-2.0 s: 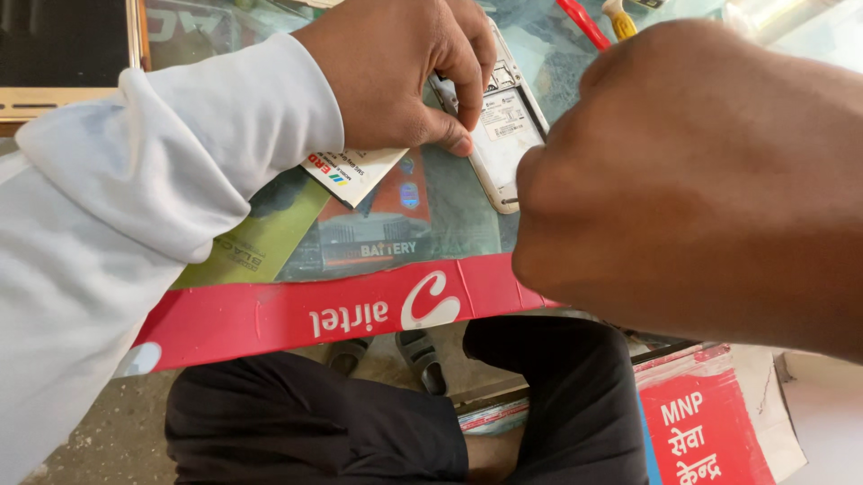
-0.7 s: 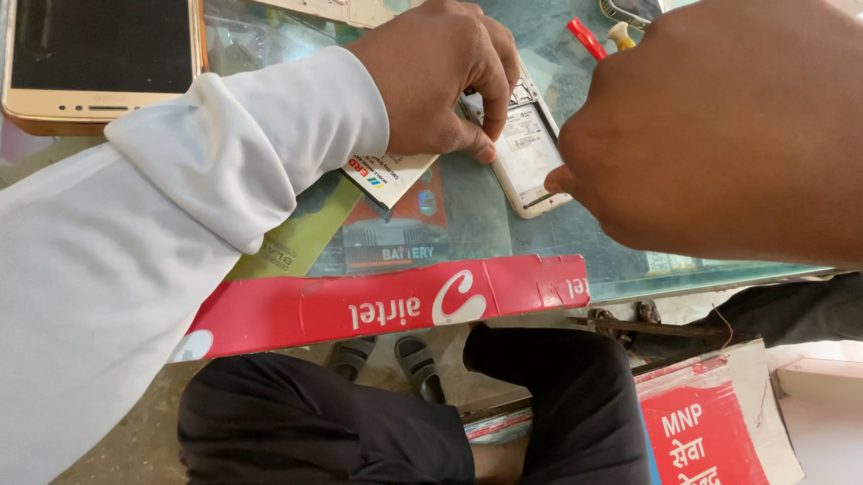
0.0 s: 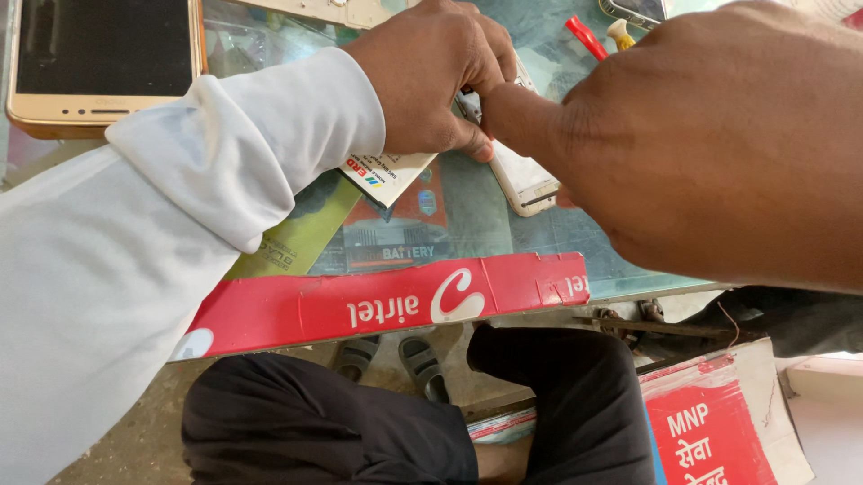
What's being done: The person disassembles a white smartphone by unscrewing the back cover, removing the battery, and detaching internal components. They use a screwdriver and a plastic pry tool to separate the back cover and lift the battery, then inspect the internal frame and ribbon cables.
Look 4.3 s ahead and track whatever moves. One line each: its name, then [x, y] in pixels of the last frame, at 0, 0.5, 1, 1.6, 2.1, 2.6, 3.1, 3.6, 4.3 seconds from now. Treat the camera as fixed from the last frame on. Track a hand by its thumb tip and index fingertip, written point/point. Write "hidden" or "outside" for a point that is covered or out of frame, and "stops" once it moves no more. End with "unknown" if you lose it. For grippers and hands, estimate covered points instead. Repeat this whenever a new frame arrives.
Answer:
white smartphone: [519, 159] [519, 148] [520, 137] [520, 131] [518, 129] [519, 129] [520, 129] [518, 130] [526, 135]
yellow screwdriver: hidden [577, 187] [583, 182] [592, 175] [570, 187] [574, 182] [579, 187] [575, 193] [631, 221]
left hand: [483, 156]/[494, 132] [480, 157]/[483, 137] [480, 154]/[483, 135] [480, 158]/[480, 140] [478, 158]/[478, 138] [478, 158]/[480, 138] [475, 157]/[481, 137] [474, 157]/[478, 138] [477, 168]/[490, 149]
right hand: [623, 173]/[578, 122] [598, 184]/[556, 107] [571, 186]/[563, 90] [560, 201]/[588, 87] [580, 174]/[608, 98] [583, 161]/[611, 110] [592, 169]/[610, 120] [593, 189]/[609, 139] [619, 222]/[639, 202]

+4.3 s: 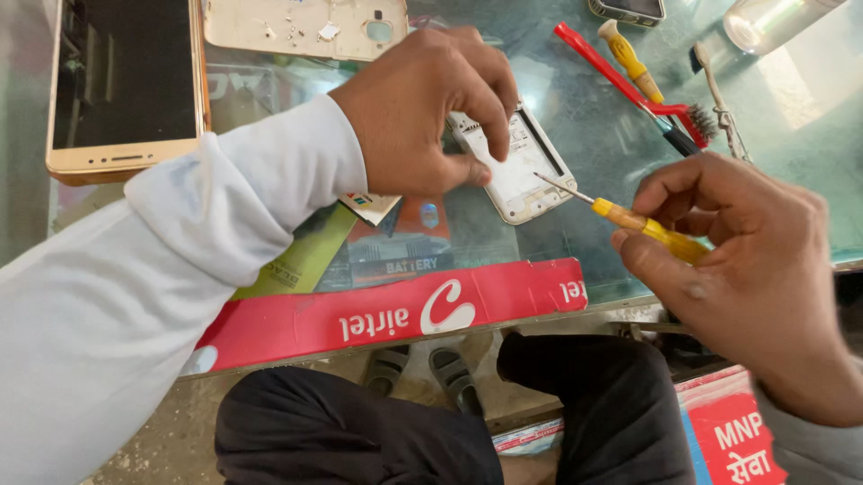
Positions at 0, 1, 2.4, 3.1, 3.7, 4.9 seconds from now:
yellow screwdriver: [634, 222] [609, 190] [600, 183] [626, 167] [621, 171] [547, 102]
left hand: [475, 179]/[485, 160] [487, 230]/[482, 218] [283, 21]/[301, 19] [311, 35]/[311, 6] [412, 63]/[412, 36] [399, 84]/[399, 76]
right hand: [622, 224]/[640, 202] [594, 207]/[613, 198] [601, 201]/[614, 192] [605, 182]/[597, 192] [601, 188]/[576, 181] [554, 136]/[567, 128]

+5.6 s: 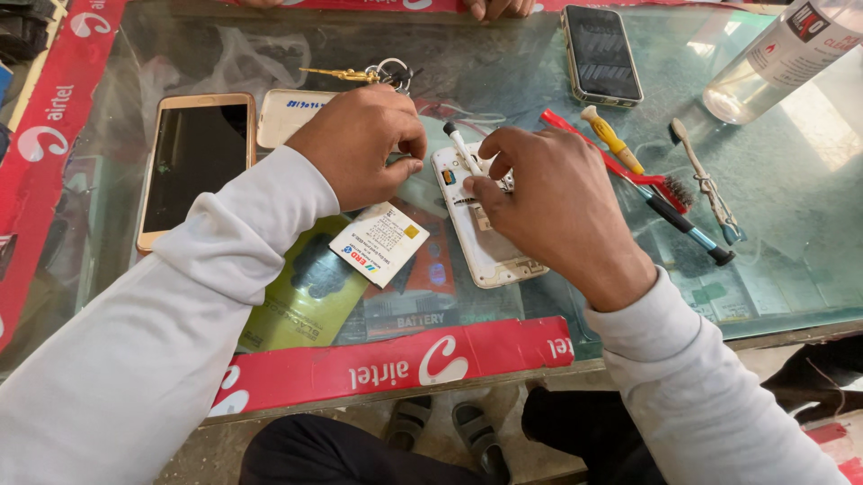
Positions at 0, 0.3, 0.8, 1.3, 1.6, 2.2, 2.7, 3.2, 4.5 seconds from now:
white screwdriver with black cap: [465, 154] [465, 154] [465, 154] [476, 166] [562, 106] [684, 276] [648, 298] [572, 307] [593, 321]
left hand: [413, 163]/[411, 158] [410, 164]/[409, 160] [412, 165]/[408, 160] [411, 165]/[409, 161] [412, 165]/[409, 160] [452, 221]/[438, 190] [459, 220]/[461, 147] [449, 225]/[459, 132] [427, 219]/[459, 163]
right hand: [471, 182]/[485, 153] [667, 122]/[592, 144] [777, 170]/[658, 157] [487, 213]/[506, 211] [558, 178]/[553, 187] [610, 261]/[606, 243] [634, 252]/[601, 247] [497, 315]/[566, 281] [559, 284]/[548, 269]

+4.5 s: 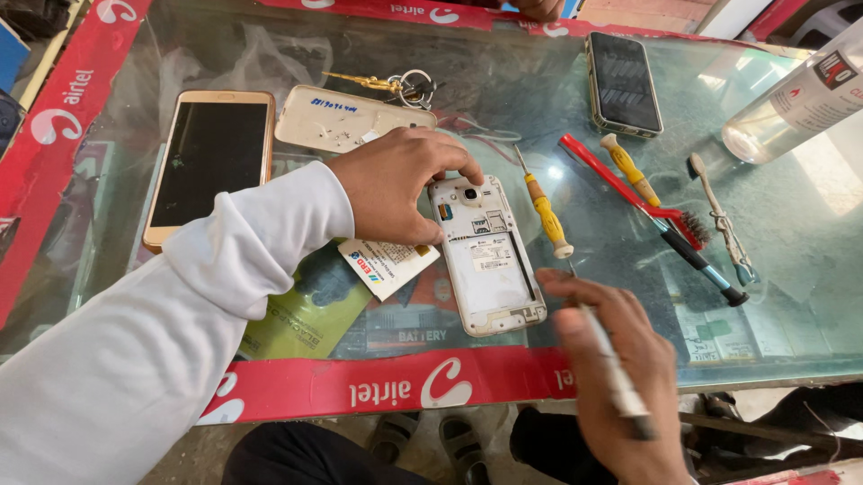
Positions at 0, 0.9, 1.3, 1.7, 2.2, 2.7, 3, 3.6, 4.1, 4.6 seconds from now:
white smartphone: [487, 255] [506, 254] [518, 268] [516, 270] [491, 266] [486, 264] [485, 262] [497, 250] [548, 238] [543, 239]
white screwdriver with black cap: [610, 361] [660, 343] [597, 292] [584, 315] [569, 335] [566, 330] [568, 327] [614, 286] [610, 261] [627, 294]
left hand: [437, 235]/[473, 181] [489, 330]/[488, 296] [486, 334]/[492, 301] [476, 288]/[473, 266] [455, 191]/[442, 187] [469, 184]/[440, 186] [472, 186]/[431, 201] [499, 172]/[494, 157] [526, 182]/[546, 126] [563, 194]/[537, 130]
right hand: [568, 313]/[556, 296] [623, 295]/[603, 293] [528, 289]/[553, 279] [520, 296]/[544, 285] [499, 343]/[546, 296] [496, 345]/[546, 297] [499, 346]/[544, 295] [538, 258]/[570, 252] [543, 250]/[558, 227] [562, 247]/[537, 220]

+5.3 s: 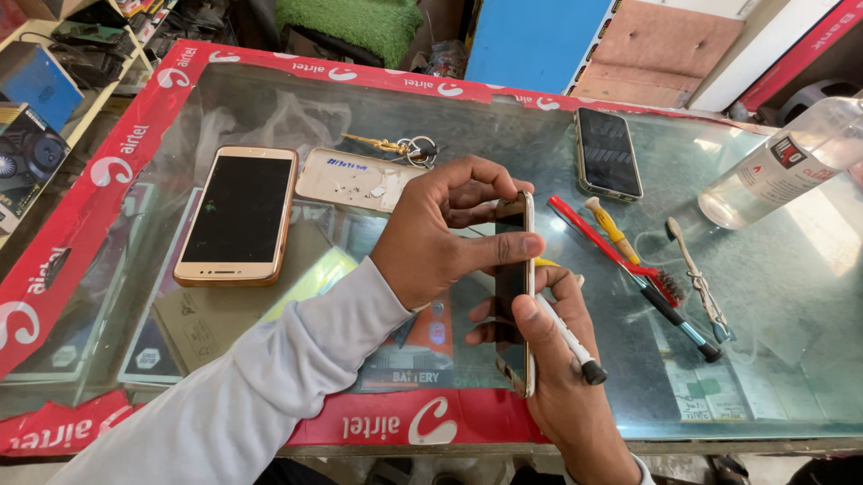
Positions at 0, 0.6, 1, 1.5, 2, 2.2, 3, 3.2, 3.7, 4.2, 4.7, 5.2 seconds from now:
white smartphone: [516, 291] [517, 287] [516, 289] [517, 288] [515, 288] [516, 289] [527, 290] [528, 288] [521, 288] [513, 287] [485, 282] [479, 301]
white screwdriver with black cap: [566, 334] [589, 345] [587, 347] [589, 348] [588, 347] [589, 348] [598, 342] [596, 343] [593, 344] [571, 332] [537, 340] [581, 372]
left hand: [531, 248]/[511, 200] [535, 238]/[510, 195] [534, 242]/[507, 193] [536, 243]/[514, 195] [532, 242]/[503, 203] [527, 239]/[501, 201] [506, 213]/[510, 206] [506, 216]/[510, 212] [509, 210]/[506, 206] [500, 202]/[507, 208] [461, 182]/[522, 216] [461, 189]/[501, 222]
right hand: [531, 299]/[522, 289] [545, 287]/[512, 271] [544, 289]/[516, 277] [544, 287]/[514, 278] [541, 289]/[515, 279] [543, 287]/[513, 276] [545, 288]/[515, 265] [548, 281]/[515, 264] [542, 287]/[517, 267] [526, 296]/[532, 287] [475, 309]/[518, 296] [561, 321]/[559, 300]

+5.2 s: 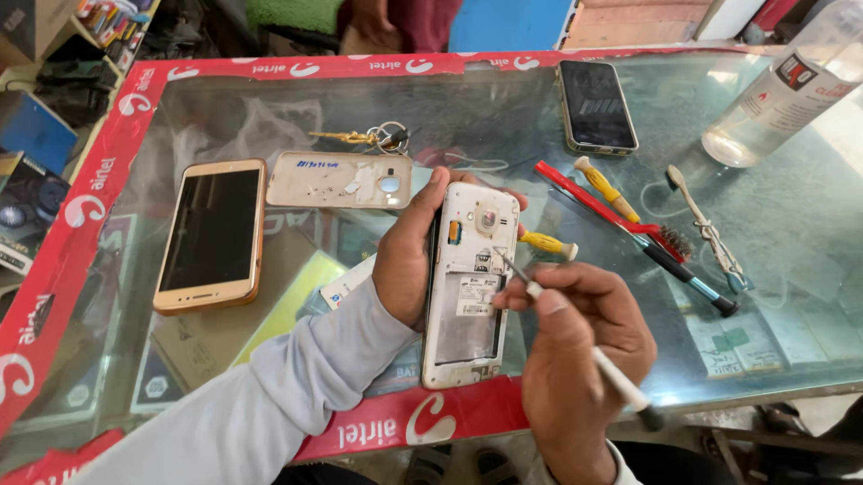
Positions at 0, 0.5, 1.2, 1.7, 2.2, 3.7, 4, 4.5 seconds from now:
white screwdriver with black cap: [583, 344] [542, 344] [538, 333] [539, 334] [525, 332] [530, 339] stops
left hand: [435, 169]/[482, 197] [441, 182]/[481, 211] [434, 177]/[472, 210] stops
right hand: [556, 293]/[552, 271] [498, 299]/[511, 288] [499, 294]/[508, 280] [498, 292]/[508, 281] [488, 293]/[498, 279] [490, 296]/[500, 286] stops

